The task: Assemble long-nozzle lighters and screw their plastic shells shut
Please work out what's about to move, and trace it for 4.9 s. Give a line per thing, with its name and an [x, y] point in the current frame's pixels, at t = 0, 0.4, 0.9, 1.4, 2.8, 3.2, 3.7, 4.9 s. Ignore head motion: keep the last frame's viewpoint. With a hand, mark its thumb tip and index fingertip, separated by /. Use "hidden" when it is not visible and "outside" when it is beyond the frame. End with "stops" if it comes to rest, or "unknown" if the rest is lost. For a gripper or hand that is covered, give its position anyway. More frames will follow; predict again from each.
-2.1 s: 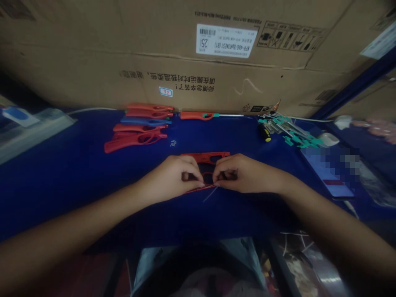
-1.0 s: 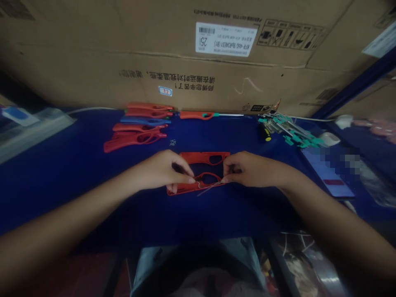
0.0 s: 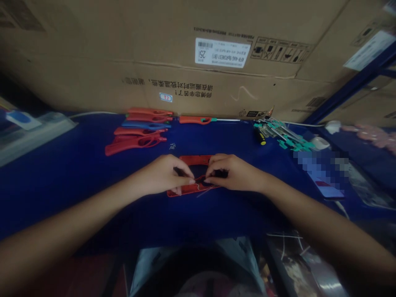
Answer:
red lighter shell half with metal nozzle: [193, 188] [193, 188] [194, 189] [195, 185] [198, 184] [198, 182] [198, 181] [198, 179]
left hand: [195, 184]/[194, 182] [196, 183]/[194, 182] [199, 187]/[194, 184] [200, 187]/[194, 183] [197, 187]/[204, 182] [196, 187]/[200, 183] [196, 185]/[200, 182] [198, 183]/[202, 176]
right hand: [206, 182]/[207, 182] [204, 182]/[203, 184] [214, 195]/[211, 192] [214, 192]/[212, 192] [263, 133]/[264, 130] [272, 138]/[276, 134] [279, 143]/[276, 139] [232, 171]/[229, 173]

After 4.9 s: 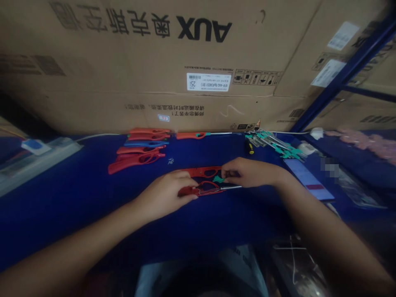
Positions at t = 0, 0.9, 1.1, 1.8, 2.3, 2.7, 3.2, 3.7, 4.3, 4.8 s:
green plastic trigger: [218, 179] [210, 183] [209, 185] [209, 188] [207, 187] [205, 187] stops
left hand: [196, 195]/[200, 188] [200, 193]/[203, 193] [201, 192]/[202, 193] [201, 197]/[201, 199] [200, 196]/[202, 187] [201, 195]/[201, 187] [201, 196]/[200, 188] [200, 196]/[205, 190] stops
right hand: [227, 181]/[225, 182] [220, 185]/[219, 190] [220, 187]/[220, 192] [221, 188]/[217, 193] [218, 188]/[214, 193] [216, 190]/[212, 194] [215, 190]/[216, 196] [214, 190]/[216, 195] [215, 190]/[216, 194] [210, 190]/[211, 191]

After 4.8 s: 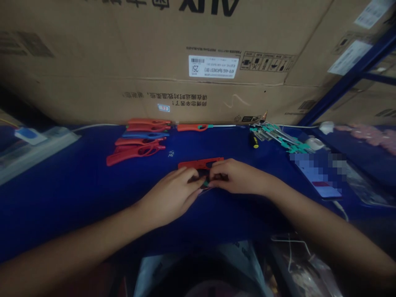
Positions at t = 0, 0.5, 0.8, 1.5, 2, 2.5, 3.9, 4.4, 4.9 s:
red lighter shell half with metal nozzle: [202, 188] [199, 187] [199, 186] [202, 181] [200, 184] [201, 183] [199, 185] [199, 183] [197, 180]
green plastic trigger: [205, 184] [205, 182] [205, 182] [207, 184] [208, 180] [215, 179] hidden hidden [204, 177]
clear lighter fuel tank: hidden hidden hidden hidden hidden hidden [189, 166] [195, 171] [195, 172]
left hand: [201, 190]/[206, 185] [202, 189]/[206, 184] [201, 190]/[206, 183] [199, 190]/[211, 183] [192, 188]/[206, 176] [199, 189]/[208, 177] [198, 169]/[201, 165] [199, 171]/[194, 184] [197, 173]/[201, 173]
right hand: [211, 185]/[212, 186] [214, 184]/[211, 190] [213, 184]/[214, 187] [217, 158]/[217, 161] [259, 138]/[259, 134] [260, 136]/[263, 137] [217, 192]/[213, 192] [216, 184]/[214, 186] [209, 177]/[211, 176]

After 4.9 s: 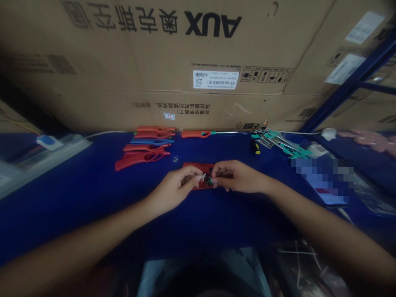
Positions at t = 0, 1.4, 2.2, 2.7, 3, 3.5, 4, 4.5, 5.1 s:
left hand: [201, 178]/[204, 178] [201, 174]/[203, 178] [202, 177]/[203, 183] [201, 180]/[204, 175] [202, 178]/[205, 175] [201, 178]/[204, 179] [201, 175]/[203, 170] [200, 175]/[204, 173] [200, 175]/[205, 173]
right hand: [212, 182]/[214, 181] [207, 179]/[205, 180] [206, 181]/[205, 183] [208, 171]/[211, 174] [207, 170]/[210, 175] [207, 172]/[208, 176] [208, 169]/[210, 173] stops

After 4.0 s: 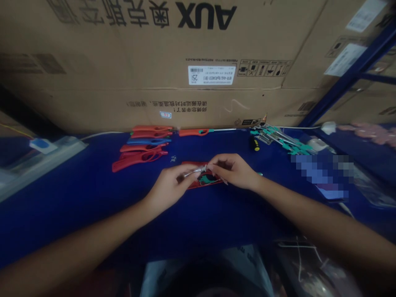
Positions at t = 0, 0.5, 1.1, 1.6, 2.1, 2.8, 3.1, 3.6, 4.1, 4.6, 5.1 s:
clear lighter fuel tank: [193, 172] [196, 172] [196, 173] [196, 173] [196, 173] [190, 182] stops
left hand: [199, 174]/[201, 169] [198, 174]/[202, 172] [199, 174]/[203, 172] [202, 175]/[203, 172] [200, 174]/[203, 174] [194, 183]/[192, 185] [191, 187]/[192, 187] stops
right hand: [206, 168]/[209, 172] [206, 167]/[208, 172] [204, 168]/[209, 172] [204, 165]/[211, 174] [205, 167]/[208, 173] [212, 156]/[211, 162] [211, 157]/[211, 161] [229, 180]/[228, 180] [228, 179]/[228, 183] [223, 181]/[227, 182] [217, 190]/[200, 179]

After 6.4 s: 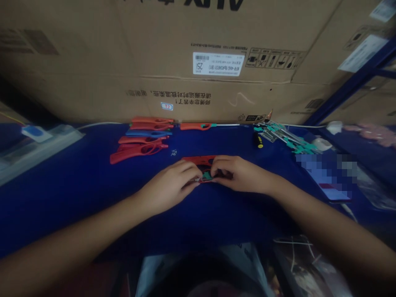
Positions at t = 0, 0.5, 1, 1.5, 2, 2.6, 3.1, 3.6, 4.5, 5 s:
left hand: [199, 182]/[202, 182] [200, 183]/[207, 182] [196, 179]/[199, 181] [196, 181]/[200, 182] [187, 184]/[188, 183] [189, 183]/[188, 184] [192, 182]/[193, 181] [194, 179]/[197, 178] [194, 168]/[198, 149] [193, 169]/[200, 160]
right hand: [216, 180]/[214, 181] [216, 178]/[215, 178] [218, 171]/[213, 172] [219, 166]/[216, 166] [214, 191]/[195, 179] [211, 200]/[197, 180] [222, 162]/[211, 159] [225, 157]/[223, 158] [225, 156]/[224, 157] [229, 171]/[221, 163]

